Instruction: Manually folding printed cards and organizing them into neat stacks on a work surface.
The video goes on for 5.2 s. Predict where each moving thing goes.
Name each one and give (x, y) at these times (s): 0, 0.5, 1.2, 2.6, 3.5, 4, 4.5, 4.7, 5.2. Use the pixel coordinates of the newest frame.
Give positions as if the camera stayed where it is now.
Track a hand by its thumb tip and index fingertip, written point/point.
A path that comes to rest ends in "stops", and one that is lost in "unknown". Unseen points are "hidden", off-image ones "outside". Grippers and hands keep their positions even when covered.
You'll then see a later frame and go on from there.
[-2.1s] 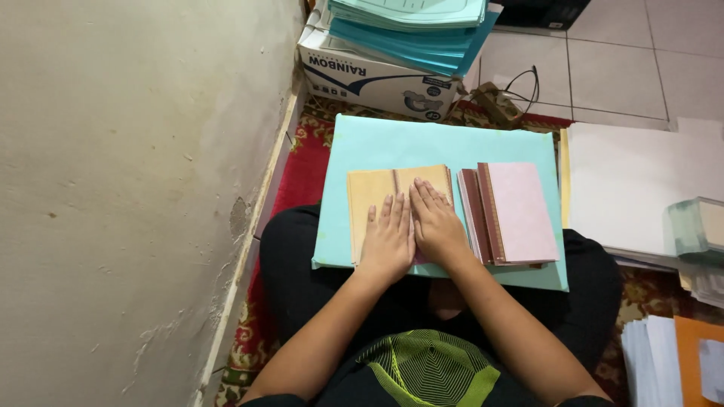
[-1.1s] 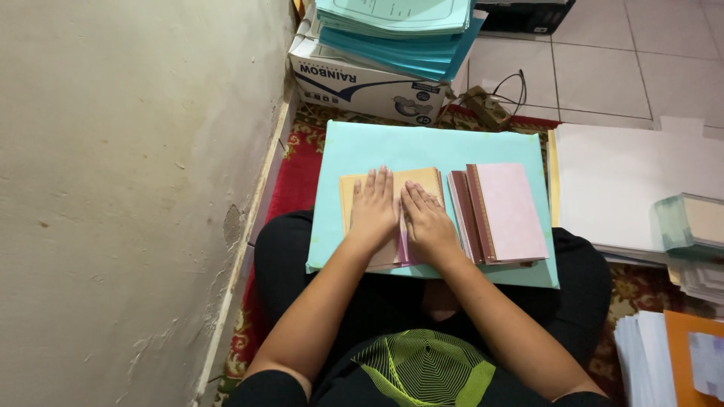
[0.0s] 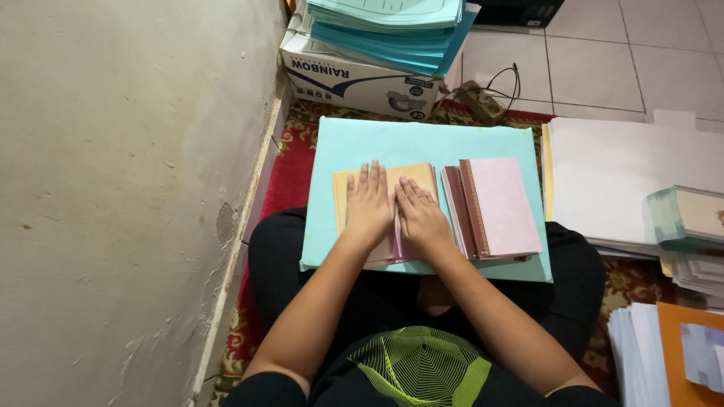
folded card, tan and magenta with a pale pink side: (500, 207) (500, 207) (500, 207) (405, 198) (390, 213) stops
left hand: (393, 195)/(382, 169) (382, 235)/(382, 205) (392, 219)/(384, 194) (376, 207)/(359, 185) (363, 223)/(363, 205) (360, 220)/(359, 204) (364, 218)/(361, 205) (373, 213)/(368, 193) (372, 213)/(368, 193)
right hand: (402, 213)/(395, 186) (379, 203)/(374, 177) (419, 240)/(415, 229) (460, 212)/(462, 194) (400, 235)/(400, 211) (396, 237)/(391, 216) (390, 244)/(384, 215) (393, 243)/(384, 214) (384, 195)/(375, 169)

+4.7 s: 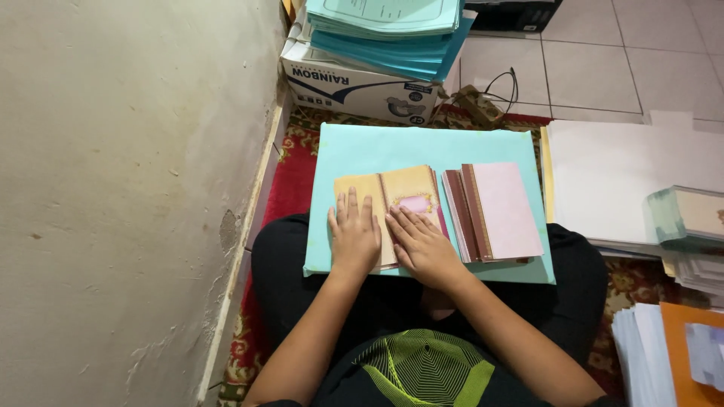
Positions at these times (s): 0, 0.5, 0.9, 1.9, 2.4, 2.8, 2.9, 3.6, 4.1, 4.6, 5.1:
left hand: (375, 218)/(370, 198) (374, 218)/(369, 198) (373, 218)/(370, 198) (383, 198)/(380, 176) (382, 198)/(380, 177) (397, 240)/(393, 211) (397, 247)/(394, 216) (398, 229)/(390, 200) (395, 212)/(388, 185) (400, 247)/(396, 217) (390, 196)/(384, 172)
right hand: (394, 247)/(385, 219) (385, 201)/(376, 175) (389, 231)/(381, 204) (394, 252)/(387, 221) (400, 234)/(400, 204) stops

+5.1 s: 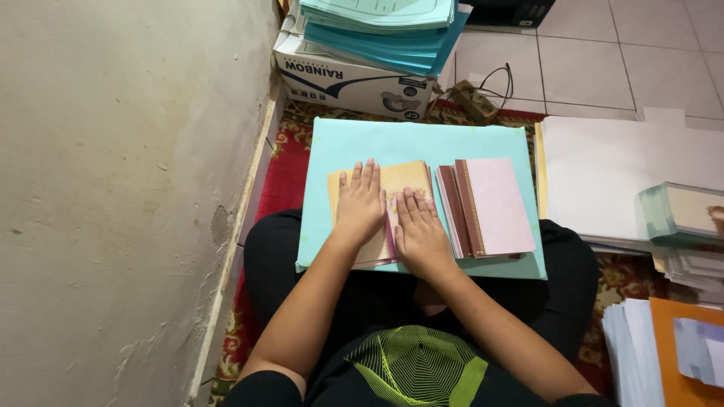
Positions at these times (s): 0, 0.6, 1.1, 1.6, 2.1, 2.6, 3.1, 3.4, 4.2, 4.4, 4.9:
folded card, tan and magenta with a pale pink side: (494, 206) (494, 206) (494, 206) (494, 206) (494, 206) (494, 206) (494, 206) (493, 206) (394, 205) (383, 212) (386, 215)
left hand: (384, 191)/(378, 167) (391, 241)/(389, 210) (382, 199)/(376, 173) (392, 240)/(390, 208) (390, 201)/(381, 173) (391, 240)/(389, 208) (389, 240)/(387, 207) (390, 241)/(389, 208) (331, 214)/(337, 199) (327, 214)/(330, 197) (371, 230)/(349, 199)
right hand: (397, 229)/(398, 198) (397, 228)/(398, 198) (396, 229)/(398, 197) (397, 229)/(397, 197) (397, 229)/(398, 198) (399, 233)/(400, 206) (471, 227)/(485, 211) (462, 229)/(484, 212) (455, 222)/(459, 200) (433, 226)/(426, 209) (431, 236)/(429, 213)

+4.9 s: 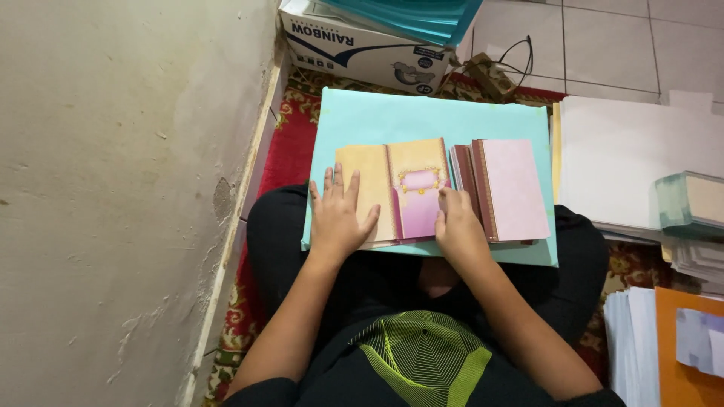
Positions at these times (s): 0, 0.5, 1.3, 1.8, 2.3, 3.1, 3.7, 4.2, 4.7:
left hand: (379, 208)/(357, 174) (380, 210)/(356, 173) (380, 172)/(382, 145) (382, 170)/(379, 144) (390, 173)/(384, 147) (393, 161)/(386, 135) (393, 184)/(390, 157) (393, 167)/(386, 142) (392, 154)/(385, 131)
right hand: (441, 216)/(440, 193) (394, 204)/(382, 175) (394, 226)/(387, 193) (390, 186)/(385, 155) (397, 217)/(406, 184) stops

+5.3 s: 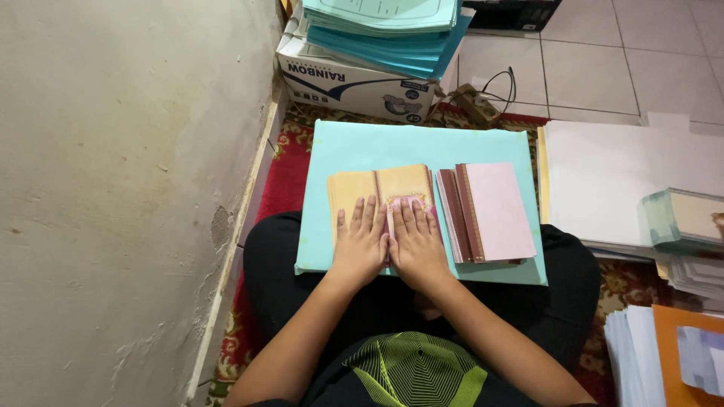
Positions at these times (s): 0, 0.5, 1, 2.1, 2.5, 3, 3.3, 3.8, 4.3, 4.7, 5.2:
left hand: (388, 236)/(385, 205) (380, 196)/(372, 173) (391, 244)/(383, 210) (384, 207)/(380, 179) (379, 212)/(372, 186) (377, 219)/(371, 191) (375, 218)/(370, 190) (382, 199)/(378, 174) (390, 233)/(385, 203) (382, 201)/(377, 176) (387, 229)/(382, 200)
right hand: (391, 241)/(394, 208) (396, 244)/(394, 208) (400, 245)/(394, 207) (398, 245)/(394, 208) (397, 242)/(393, 207) (381, 216)/(375, 187) (383, 212)/(375, 182) (396, 226)/(397, 197) stops

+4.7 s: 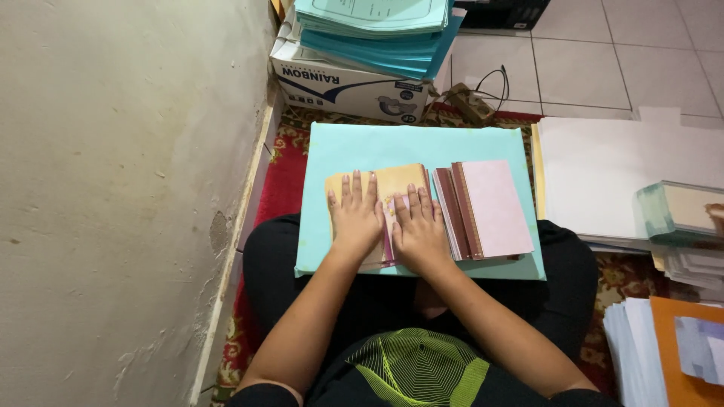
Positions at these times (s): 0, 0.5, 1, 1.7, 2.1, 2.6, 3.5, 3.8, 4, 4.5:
left hand: (379, 201)/(374, 177) (386, 229)/(379, 201) (386, 231)/(379, 204) (376, 211)/(370, 184) (376, 211)/(370, 184) (376, 211)/(370, 183) (374, 216)/(367, 199) (375, 214)/(367, 203) (374, 213)/(366, 196) (384, 205)/(377, 181)
right hand: (394, 226)/(395, 197) (395, 225)/(395, 197) (394, 226)/(395, 197) (393, 227)/(394, 197) (393, 228)/(395, 197) (392, 228)/(395, 197) (382, 222)/(373, 194) (382, 215)/(375, 187) (391, 227)/(391, 198) (389, 228)/(392, 198)

